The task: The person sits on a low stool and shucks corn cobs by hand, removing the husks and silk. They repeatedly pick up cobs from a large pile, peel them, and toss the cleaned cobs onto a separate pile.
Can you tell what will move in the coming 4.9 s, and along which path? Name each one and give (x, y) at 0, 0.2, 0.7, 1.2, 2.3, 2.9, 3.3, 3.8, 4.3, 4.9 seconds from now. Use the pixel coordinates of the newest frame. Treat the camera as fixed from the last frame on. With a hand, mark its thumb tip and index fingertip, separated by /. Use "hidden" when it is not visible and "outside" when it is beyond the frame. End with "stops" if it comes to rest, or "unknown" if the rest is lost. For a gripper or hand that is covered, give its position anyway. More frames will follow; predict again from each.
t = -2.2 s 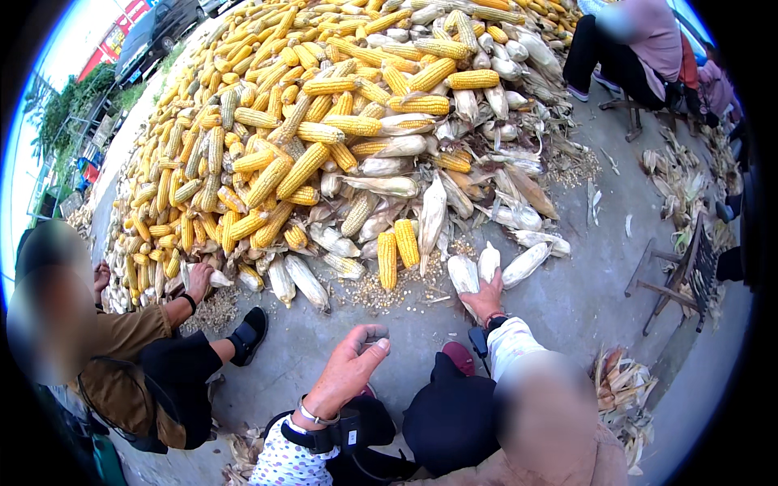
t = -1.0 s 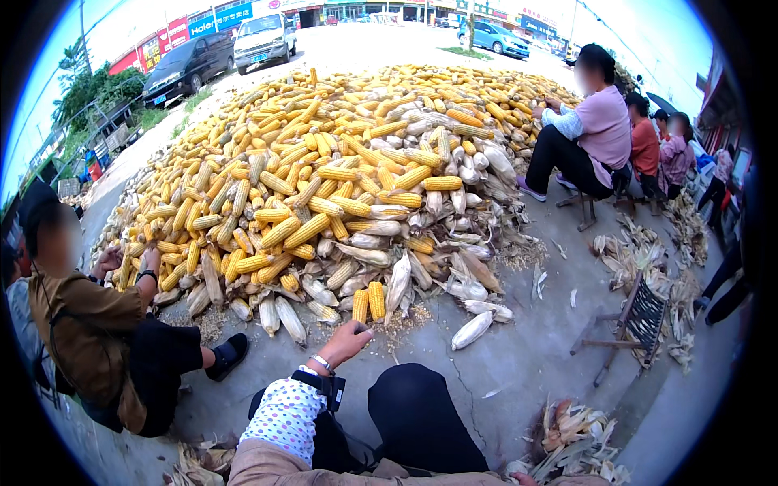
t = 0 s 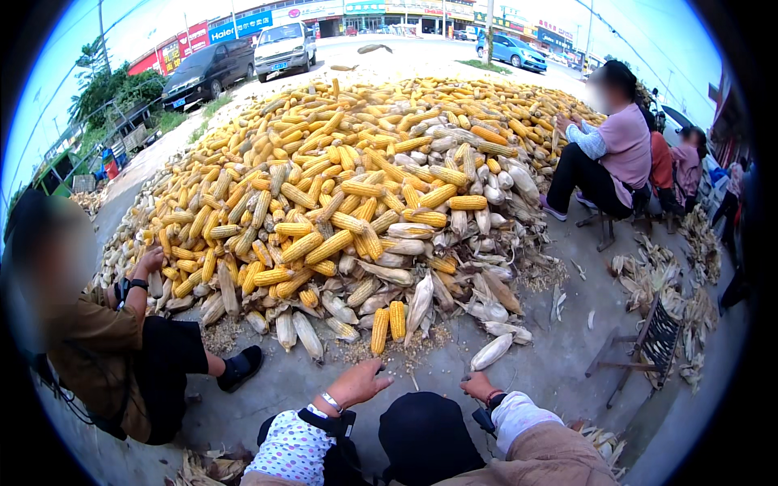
left hand: (392, 380)/(380, 369) (390, 382)/(380, 369) (385, 392)/(380, 374) (379, 393)/(376, 375) (395, 390)/(385, 376) (381, 388)/(369, 376) (385, 387)/(373, 375) (383, 399)/(375, 382) (367, 400)/(362, 380) (376, 402)/(371, 382)
right hand: (460, 382)/(462, 379) (475, 410)/(477, 409) (480, 362)/(500, 361) (506, 357)/(505, 342) (508, 470)/(502, 475) (424, 281)/(424, 269) (464, 395)/(464, 394) (440, 378)/(443, 373) (410, 317)/(438, 313) (409, 320)/(434, 309)

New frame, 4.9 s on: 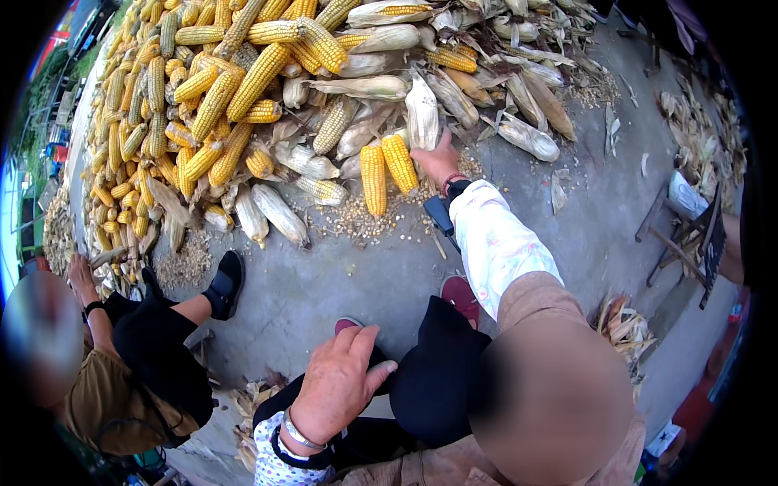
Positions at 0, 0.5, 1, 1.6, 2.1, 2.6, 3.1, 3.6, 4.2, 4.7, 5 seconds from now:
long pale unhusked corn cob: (422, 115) (462, 187) (424, 220) stops
large corn cob with grayish husk: hidden hidden (465, 212) (465, 212) (465, 212) (465, 212) (465, 212) (465, 212) (463, 209) (452, 186) (469, 190)
thin greenish unhusked corn cob: hidden hidden (393, 143) (376, 125) (467, 230) (555, 303) hidden hidden hidden hidden hidden
right hand: (415, 152)/(449, 127) (465, 225)/(483, 191) (433, 156)/(434, 130) (389, 147)/(394, 133) (476, 259)/(468, 241) (559, 317)/(554, 316) (644, 18)/outside (486, 259)/(489, 247) (456, 262)/(487, 221) (449, 216)/(452, 221) (492, 189)/(496, 187)

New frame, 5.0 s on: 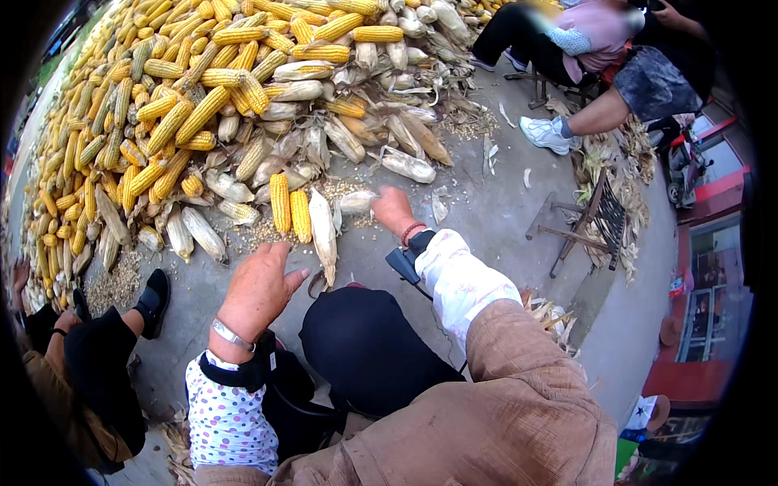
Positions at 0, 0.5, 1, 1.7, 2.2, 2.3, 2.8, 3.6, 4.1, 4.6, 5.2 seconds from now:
large corn cob with grayish husk: (356, 202) (306, 195) (275, 228) (274, 218) (276, 222) (283, 222) (282, 180) (324, 157) (289, 176) (283, 201) (208, 202)
left hand: (302, 274)/(286, 250) (317, 207)/(301, 174) (269, 203)/(260, 181) (255, 187)/(250, 169) (264, 192)/(263, 179) (267, 191)/(269, 180) (247, 183)/(248, 173) (153, 222)/(154, 213) (284, 198)/(265, 190) (267, 195)/(286, 187) (202, 191)/(191, 205)
right hand: (374, 200)/(378, 200) (310, 175)/(309, 159) (255, 177)/(265, 176) (267, 193)/(267, 186) (269, 190)/(265, 183) (272, 187)/(268, 183) (309, 147)/(303, 141) (374, 135)/(361, 124) (330, 132)/(318, 127) (291, 138)/(269, 137) (333, 125)/(325, 118)

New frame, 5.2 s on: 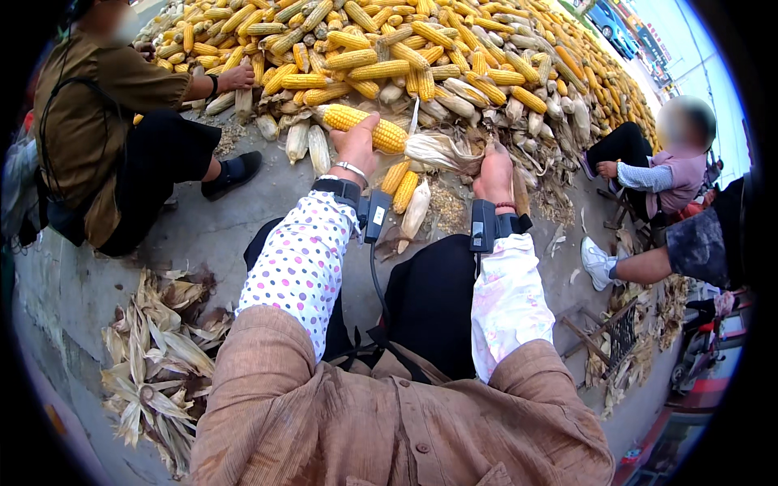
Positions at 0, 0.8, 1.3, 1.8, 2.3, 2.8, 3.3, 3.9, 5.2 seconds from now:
large corn cob with grayish husk: (363, 128) (401, 109) (421, 92) (415, 98) (383, 105) (359, 117) (358, 122) (342, 120) (477, 324)
left hand: (373, 115)/(350, 120) (413, 111)/(400, 101) (418, 137)/(420, 132) (415, 116)/(413, 113) (402, 103)/(395, 91) (354, 86)/(371, 98) (357, 86)/(369, 104) (335, 87)/(356, 99) (429, 147)/(427, 150)
right hand: (486, 138)/(480, 131) (411, 159)/(413, 140) (429, 141)/(428, 125) (421, 145)/(423, 125) (377, 155)/(390, 126) (384, 156)/(387, 146) (395, 166)/(389, 157) (523, 353)/(524, 349) (474, 317)/(477, 319)

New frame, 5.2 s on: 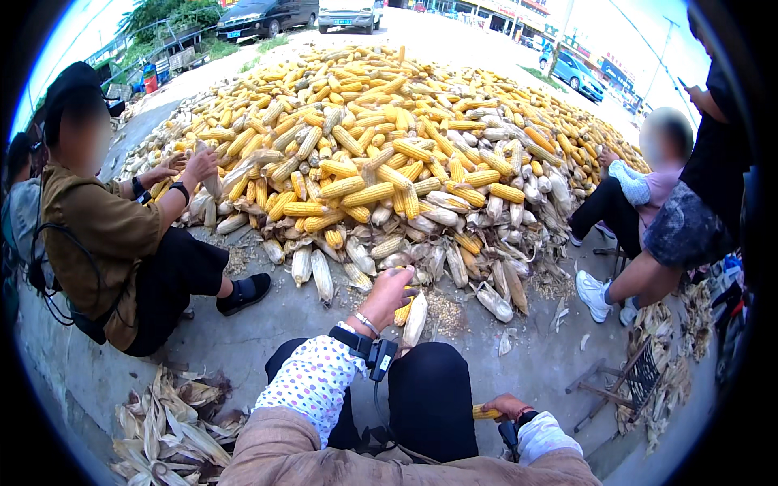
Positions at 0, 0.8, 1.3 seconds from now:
left hand: (412, 268)/(412, 270) (383, 257)/(384, 258) (391, 262)/(391, 265)
right hand: (483, 406)/(487, 407) (430, 316)/(435, 315) (409, 335)/(418, 332)

